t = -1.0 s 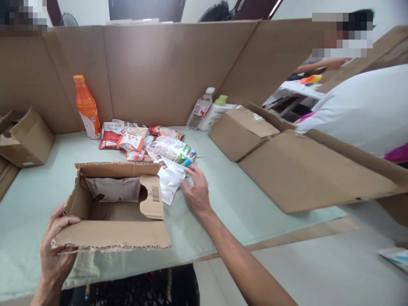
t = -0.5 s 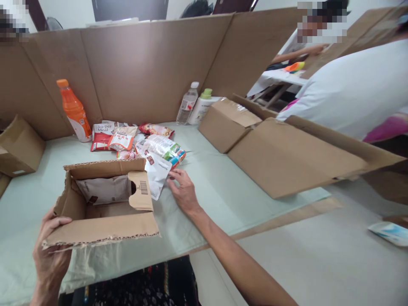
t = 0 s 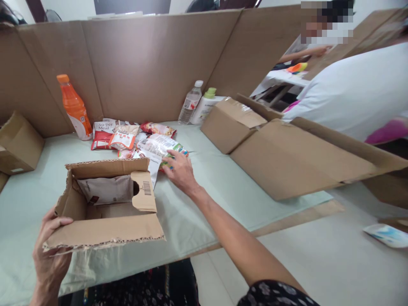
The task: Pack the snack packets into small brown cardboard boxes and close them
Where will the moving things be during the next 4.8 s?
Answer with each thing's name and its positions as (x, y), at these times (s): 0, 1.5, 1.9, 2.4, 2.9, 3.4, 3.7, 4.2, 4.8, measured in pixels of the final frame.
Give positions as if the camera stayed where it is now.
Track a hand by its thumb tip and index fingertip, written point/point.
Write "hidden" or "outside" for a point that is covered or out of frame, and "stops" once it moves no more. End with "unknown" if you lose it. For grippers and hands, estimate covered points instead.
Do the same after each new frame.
small brown cardboard box with clear tape: (107, 207) (110, 202) (115, 219) (118, 217) (121, 213) (121, 211) (121, 211) (123, 210) (124, 210)
large red, white and green snack bag: (166, 150) (160, 99) (101, 175) (110, 183) (111, 189) (113, 186) (111, 187) (114, 187) (116, 190)
left hand: (71, 232)/(69, 226) (78, 225)/(78, 212) (76, 225)/(82, 213) (77, 223)/(83, 210) (79, 220)/(84, 210) (81, 218)/(83, 207) (79, 220)/(82, 208) (82, 219)/(72, 203) (82, 215)/(88, 203)
right hand: (164, 166)/(160, 161) (164, 164)/(173, 158) (122, 198)/(148, 210) (133, 198)/(142, 203) (142, 197)/(143, 205) (130, 205)/(137, 192) (131, 196)/(141, 197) (134, 198)/(142, 201) (136, 199)/(144, 205)

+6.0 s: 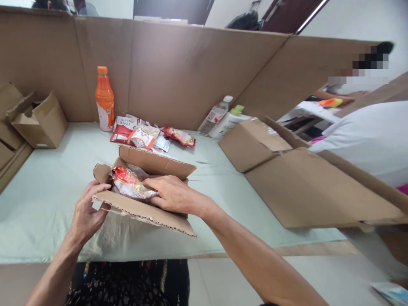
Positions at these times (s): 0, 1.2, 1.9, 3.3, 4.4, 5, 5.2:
large red, white and green snack bag: (133, 184) (134, 188) (138, 188) stops
right hand: (148, 196)/(145, 195) (152, 202)/(144, 196) (157, 204)/(150, 197) (152, 188)/(151, 193) (158, 188)/(157, 196) (163, 189)/(159, 195) (163, 191)/(159, 195)

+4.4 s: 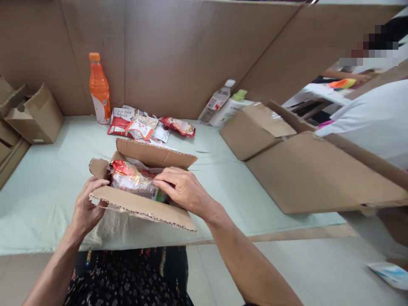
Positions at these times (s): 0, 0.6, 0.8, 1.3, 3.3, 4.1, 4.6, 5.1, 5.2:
small brown cardboard box with clear tape: (143, 185) (143, 186) (143, 186) (143, 188) (157, 181) stops
large red, white and green snack bag: (135, 180) (136, 181) (135, 181) (134, 182) (130, 181) (130, 182) (139, 183) (150, 185) (150, 187)
left hand: (105, 194)/(108, 184) (106, 194)/(108, 184) (105, 195)/(108, 184) (104, 196)/(108, 185) (113, 191)/(112, 192) (113, 190)/(112, 190) (110, 192)/(110, 191) (116, 196)/(114, 189) (116, 192)/(115, 189)
right hand: (154, 179)/(153, 187) (158, 180)/(155, 186) (158, 181)/(154, 186) (158, 186)/(155, 190) (133, 188)/(131, 196) (130, 189)/(125, 181) (128, 187)/(124, 193) (188, 191)/(175, 193) (182, 195)/(173, 200)

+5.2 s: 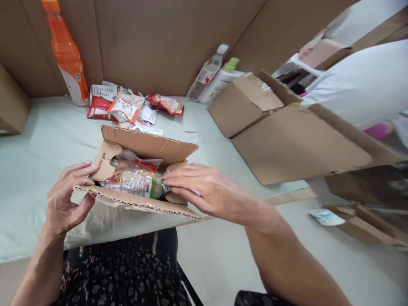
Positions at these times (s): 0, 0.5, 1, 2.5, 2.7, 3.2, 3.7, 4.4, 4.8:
small brown cardboard box with clear tape: (143, 174) (143, 172) (141, 169) (144, 175) (140, 177) (214, 187) (220, 115) (220, 110) (220, 110)
white Su-per Meal pouch: (150, 130) (150, 130) (150, 130) (150, 130) (150, 130) (150, 130) (150, 130) (150, 130) (142, 146)
left hand: (96, 191)/(95, 187) (97, 190)/(99, 183) (103, 173)/(103, 164) (112, 198)/(116, 178) (108, 199)/(116, 179) (167, 188)/(190, 177) (207, 96)/(216, 93) (183, 152)/(202, 139) (103, 184)/(111, 174)
right hand: (170, 185)/(161, 190) (200, 211)/(179, 198) (172, 183)/(161, 177) (176, 193)/(167, 166) (172, 198)/(167, 167) (243, 213)/(264, 184) (232, 123)/(244, 111) (230, 125)/(242, 111) (154, 143)/(157, 138)

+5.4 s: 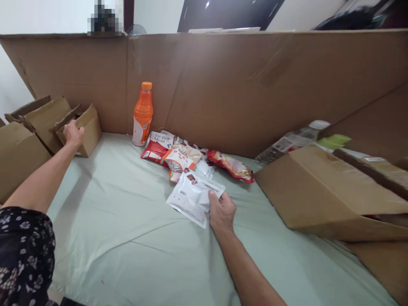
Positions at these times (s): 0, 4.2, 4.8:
white Su-per Meal pouch: (193, 197) (254, 295) (254, 295)
orange and white nut pouch: (182, 158) (159, 190) (153, 220)
left hand: (91, 123)/(86, 120) (121, 251)/(120, 251) (113, 242)/(116, 236)
right hand: (210, 190)/(208, 192) (173, 192)/(173, 183) (177, 219)/(168, 231)

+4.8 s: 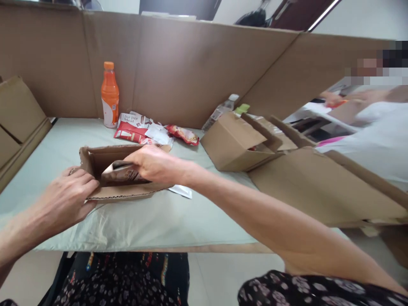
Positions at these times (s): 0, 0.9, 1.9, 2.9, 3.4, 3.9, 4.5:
white Su-per Meal pouch: (181, 190) (181, 190) (142, 166) (128, 179) (128, 179) (128, 179) hidden
orange and white nut pouch: (122, 173) (145, 178) (145, 178) (145, 178) (145, 178) (145, 178) hidden
white Su-per Meal pouch: (158, 134) (158, 134) (158, 134) (158, 131) (160, 128) (150, 142) (129, 174)
left hand: (92, 194)/(95, 192) (95, 192)/(112, 177) (95, 196)/(112, 185) (95, 201)/(112, 184) unknown
right hand: (138, 167)/(133, 176) (185, 159)/(183, 152) (153, 155)/(144, 166) (172, 145)/(168, 140) (164, 139)/(166, 137) unknown

